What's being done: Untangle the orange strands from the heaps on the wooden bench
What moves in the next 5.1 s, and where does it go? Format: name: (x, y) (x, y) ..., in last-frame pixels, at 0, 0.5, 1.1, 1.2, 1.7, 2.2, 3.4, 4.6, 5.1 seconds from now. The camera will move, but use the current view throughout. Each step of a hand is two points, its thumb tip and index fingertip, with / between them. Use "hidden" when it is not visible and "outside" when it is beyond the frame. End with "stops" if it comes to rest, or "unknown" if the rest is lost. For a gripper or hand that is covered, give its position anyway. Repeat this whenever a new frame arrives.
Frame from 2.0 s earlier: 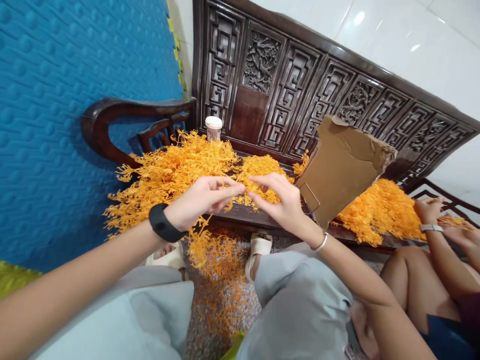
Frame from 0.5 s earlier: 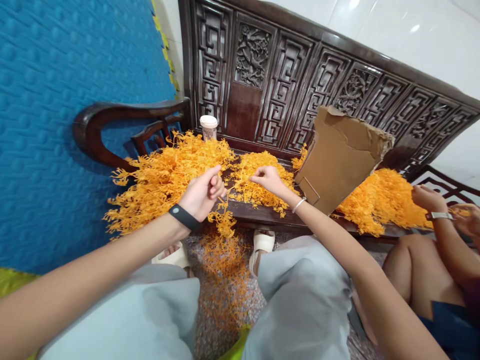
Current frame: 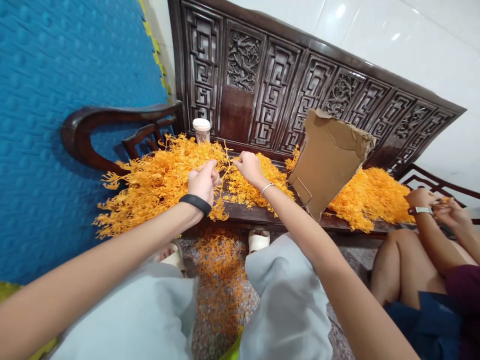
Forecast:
orange branched plastic strand: (223, 183) (205, 204) (203, 203) (205, 203) (216, 199) (244, 139) (209, 165) hidden hidden
left hand: (218, 164)/(210, 179) (199, 164)/(184, 186) (188, 155)/(176, 177) (191, 153)/(179, 175) (231, 169)/(216, 189) (241, 199)/(259, 179) (220, 172)/(217, 172) (230, 216)/(223, 213) unknown
right hand: (242, 159)/(243, 162) (267, 160)/(269, 158) (263, 157)/(262, 158) (250, 160)/(248, 162) (223, 195)/(223, 197) (253, 155)/(249, 156) (234, 189)/(233, 183) (213, 234)/(188, 220) (202, 208)/(198, 211)

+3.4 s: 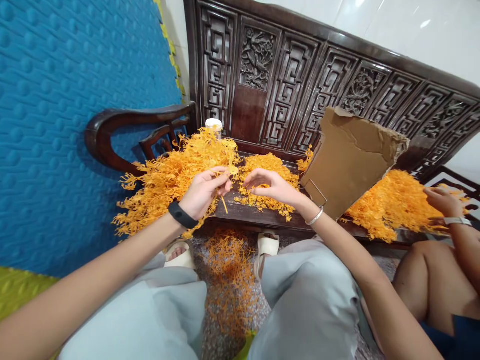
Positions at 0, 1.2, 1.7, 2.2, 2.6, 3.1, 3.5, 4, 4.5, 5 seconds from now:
orange branched plastic strand: (223, 168) hidden hidden hidden (213, 164) (220, 191) (212, 207) (228, 215) (246, 207) (236, 197)
left hand: (235, 176)/(231, 176) (243, 220)/(235, 217) unknown
right hand: (249, 193)/(247, 188) (227, 244)/(202, 228) (217, 216)/(212, 217) (169, 282)/(162, 244) (206, 255)/(208, 246) (235, 190)/(238, 190) (254, 185)/(256, 185) (256, 170)/(254, 170) (270, 162)/(265, 163) (276, 167)/(279, 160)

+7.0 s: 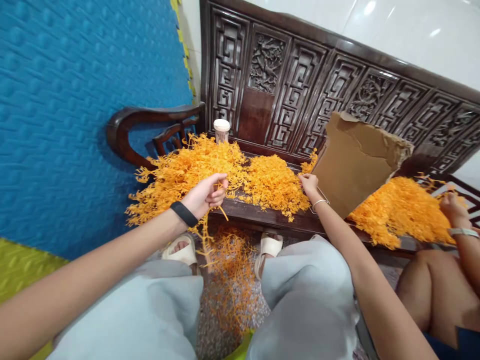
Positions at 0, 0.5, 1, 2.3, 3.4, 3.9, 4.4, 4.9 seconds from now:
orange branched plastic strand: (211, 205) (216, 201) (232, 194) (235, 199) (230, 194) (234, 209) (246, 215) (251, 216)
left hand: (227, 177)/(225, 186) (213, 159)/(212, 173) (229, 160)/(227, 172) (239, 162)/(225, 191) (231, 167)/(218, 186) (249, 184)/(243, 193) (251, 183)/(248, 196) (266, 205)/(256, 222)
right hand: (301, 176)/(299, 179) (281, 169)/(285, 165) (243, 188)/(240, 178) (291, 173)/(289, 179) (233, 181)/(234, 177) (251, 175)/(256, 174) (276, 170)/(274, 171) (291, 187)/(290, 188)

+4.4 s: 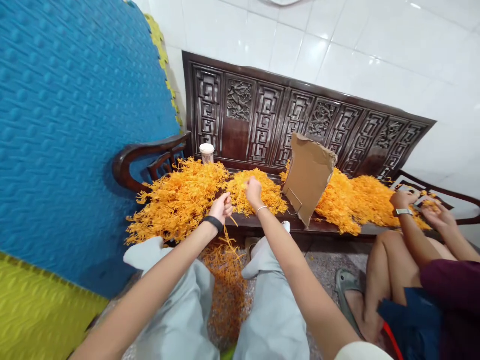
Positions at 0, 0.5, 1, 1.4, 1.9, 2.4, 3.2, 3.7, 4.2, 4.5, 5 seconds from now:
orange branched plastic strand: (228, 220) (231, 220) (218, 211) (218, 207) (213, 205) (207, 203) (220, 209) (229, 219) (228, 225) (212, 211) (213, 202)
left hand: (230, 195)/(228, 205) (243, 211)/(235, 225) (224, 207)/(218, 221) (224, 210)/(219, 213) (217, 199)/(214, 209) (213, 199)/(211, 208) (228, 206)/(219, 213) (233, 194)/(230, 204) (234, 206)/(228, 216) (221, 200)/(210, 215) (223, 196)/(209, 208)
right hand: (252, 183)/(252, 184) (268, 196)/(268, 196) (245, 180)/(246, 183) (238, 187)/(237, 182) (239, 203)/(236, 199) (240, 190)/(243, 190) (247, 193)/(250, 197) (244, 179)/(243, 183) (256, 173)/(255, 174) (258, 174)/(259, 170) (222, 183)/(222, 179)

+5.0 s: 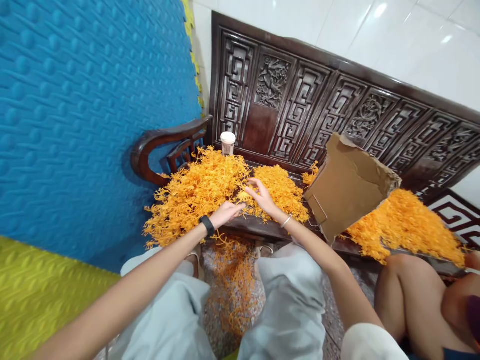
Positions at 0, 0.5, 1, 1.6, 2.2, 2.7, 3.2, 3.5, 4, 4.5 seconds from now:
orange branched plastic strand: (236, 210) (242, 214) (248, 212) (247, 218) (249, 214) (258, 228) (241, 220) (235, 219) (236, 212) (236, 213)
left hand: (247, 204)/(231, 217) (249, 215)/(237, 226) (256, 201)/(252, 212) (258, 192)/(255, 203) (255, 186)/(254, 194) (267, 220)/(262, 232) (251, 208)/(244, 220) (241, 196)/(231, 214) (248, 207)/(230, 218) (243, 193)/(233, 212)
right hand: (247, 189)/(246, 182) (249, 208)/(247, 204) (264, 193)/(264, 197) (265, 186)/(264, 188) (262, 178)/(259, 179) (291, 179)/(289, 177) (287, 184)/(287, 177) (266, 185)/(261, 185) (247, 198)/(250, 195) (266, 187)/(267, 189)

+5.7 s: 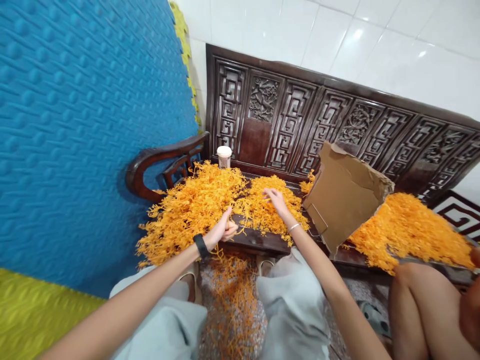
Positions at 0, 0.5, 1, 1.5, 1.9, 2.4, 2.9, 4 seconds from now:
orange branched plastic strand: (232, 228) (222, 224) (227, 229) (230, 231) (222, 230) (220, 223) (240, 244) (236, 223)
left hand: (234, 207)/(224, 232) (224, 202)/(220, 225) (222, 197)/(234, 212) (217, 192)/(231, 215) (235, 200)/(234, 221) (226, 205)/(229, 220) (244, 213)/(245, 226) (240, 226)/(231, 243)
right hand: (266, 191)/(264, 194) (241, 204)/(244, 209) (252, 200)/(258, 195) (261, 193)/(265, 187) (263, 195)/(261, 196) (263, 212)/(261, 209) (278, 193)/(274, 193) (253, 201)/(248, 202)

